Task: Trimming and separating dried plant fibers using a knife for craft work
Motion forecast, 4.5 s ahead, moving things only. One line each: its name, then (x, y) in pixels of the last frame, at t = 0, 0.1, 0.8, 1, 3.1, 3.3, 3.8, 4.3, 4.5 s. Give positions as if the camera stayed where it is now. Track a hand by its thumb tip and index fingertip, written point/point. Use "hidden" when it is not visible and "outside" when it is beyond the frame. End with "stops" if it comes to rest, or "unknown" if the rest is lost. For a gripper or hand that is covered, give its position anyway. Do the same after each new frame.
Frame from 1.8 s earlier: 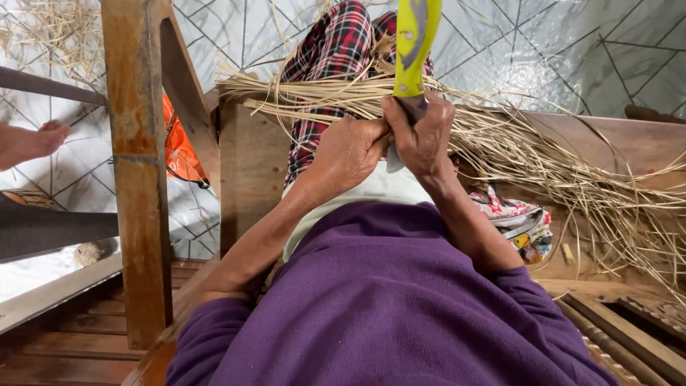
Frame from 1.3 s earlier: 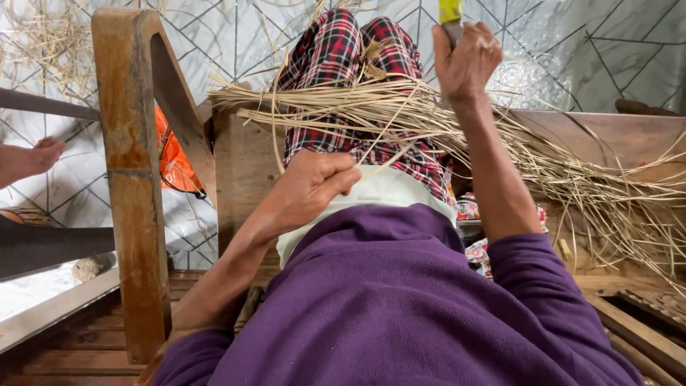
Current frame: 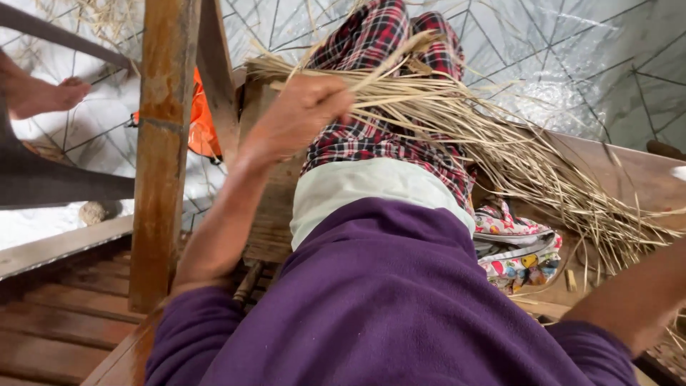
knife with yellow-green handle: (642, 159) (653, 170) (447, 90) (444, 91) (624, 156) (494, 92) (429, 99) (484, 38) (532, 32)
long split strip of dried fiber: (359, 86) (380, 93) (420, 115) (423, 115) (357, 100) (385, 104) (391, 99) (405, 131) (399, 144)
left hand: (357, 100)/(348, 122) (376, 102)/(367, 128) (429, 123)/(411, 131) (425, 125)/(410, 135) (350, 100)/(319, 120) (380, 110)/(349, 124) (387, 112)/(369, 124) (401, 138)/(364, 159) (387, 159)/(349, 175)

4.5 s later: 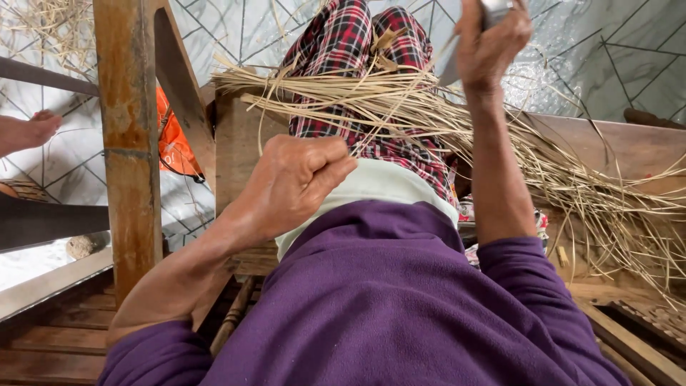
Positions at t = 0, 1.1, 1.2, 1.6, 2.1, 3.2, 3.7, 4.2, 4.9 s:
knife with yellow-green handle: (493, 11) (636, 123) (645, 129) (501, 31) (401, 55) (555, 9) (673, 74) (659, 150) (458, 100)
long split strip of dried fiber: (370, 139) (273, 87) (330, 112) (390, 133) (384, 79) (390, 101) (367, 106) (288, 40) (409, 111)
left hand: (354, 157)/(317, 178) (204, 95)/(228, 127) (299, 116)/(298, 131) (371, 136)/(353, 146) (398, 125)/(384, 121) (295, 125)/(291, 148) (192, 113)/(165, 140) (243, 41)/(239, 77) (387, 130)/(387, 140)

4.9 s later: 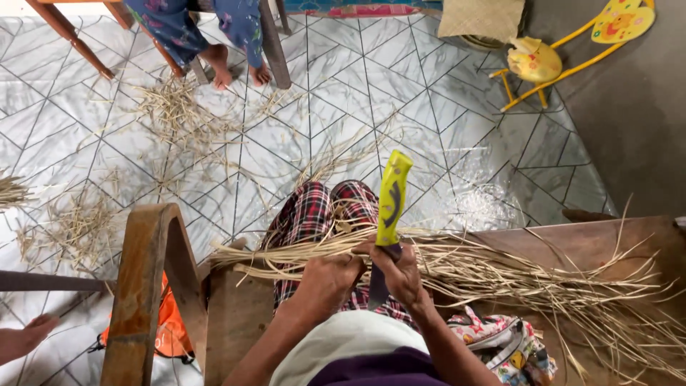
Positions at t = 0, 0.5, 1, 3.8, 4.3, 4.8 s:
knife with yellow-green handle: (387, 238) (378, 243) (370, 247) hidden hidden (477, 236)
long split strip of dried fiber: (359, 251) (364, 258) (356, 263) hidden (317, 209) (360, 223)
right hand: (373, 248)/(357, 248) (365, 255)/(363, 270) (358, 259)/(363, 275) unknown

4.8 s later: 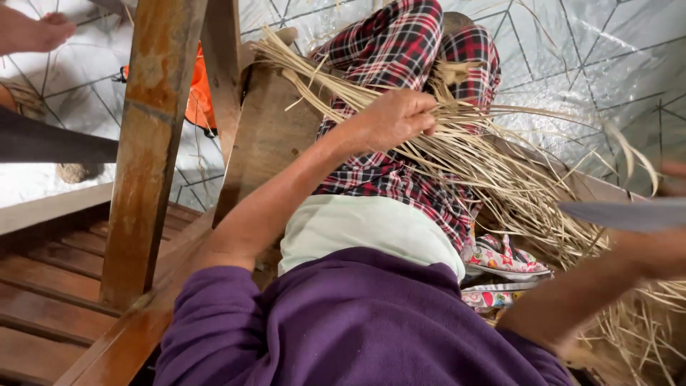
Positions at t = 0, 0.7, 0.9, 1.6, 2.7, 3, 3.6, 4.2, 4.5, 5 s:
knife with yellow-green handle: (654, 214) (478, 189) (460, 190) (554, 143) hidden hidden (454, 131) (556, 104) (612, 98) (643, 114)
long split strip of dried fiber: (504, 110) (556, 128) (542, 127) (494, 160) (465, 150) (474, 132) (512, 125) (489, 134) (487, 150) (432, 168)
left hand: (433, 121)/(416, 127) (461, 158)/(453, 168) (450, 164)/(442, 169) (470, 170)/(461, 190) (317, 128)/(307, 140) (409, 124)/(398, 136) (419, 143)/(408, 150) (464, 150)/(445, 162) (416, 183)/(397, 193) (266, 209)/(241, 217)
right hand: outside/(679, 172) (462, 156)/(466, 150) (456, 168)/(466, 162) (531, 123)/(535, 136) unknown

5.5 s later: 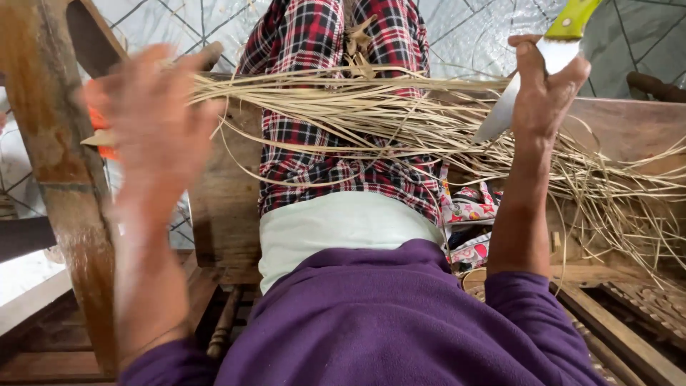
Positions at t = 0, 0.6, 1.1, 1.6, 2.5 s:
knife with yellow-green handle: (560, 43) (450, 99) (450, 79) (614, 38) (371, 173)
long split strip of dried fiber: (343, 86) (395, 93) (403, 125) (380, 142) (329, 150)
left hand: (219, 107)/(195, 64) (420, 130)/(401, 124) (393, 142)/(371, 160) (265, 190)/(237, 211) (331, 146)/(331, 166)
right hand: (524, 48)/(522, 44) (417, 96)/(410, 86) (422, 79)/(417, 72) (579, 36)/(609, 38) (331, 165)/(325, 142)

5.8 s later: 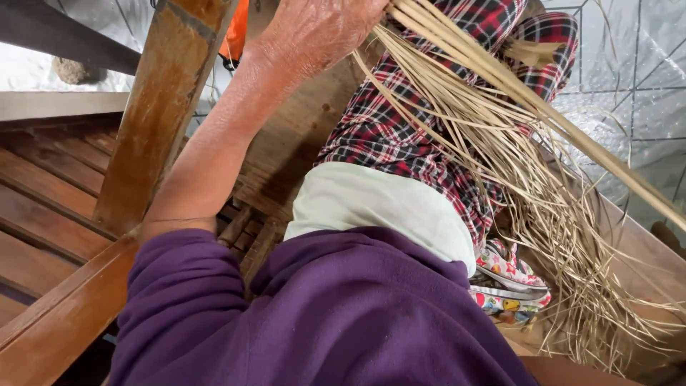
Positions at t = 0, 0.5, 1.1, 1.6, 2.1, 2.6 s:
knife with yellow-green handle: hidden hidden (620, 269) (553, 197) (576, 161) (563, 167)
long split strip of dried fiber: (536, 105) (467, 207) (466, 142) (522, 57) (541, 93) (546, 85)
left hand: (378, 3)/(385, 25) (352, 70)/(349, 71) (394, 99)/(390, 100) (537, 70)/(509, 97) (540, 93)/(524, 117) (506, 119)/(503, 122)

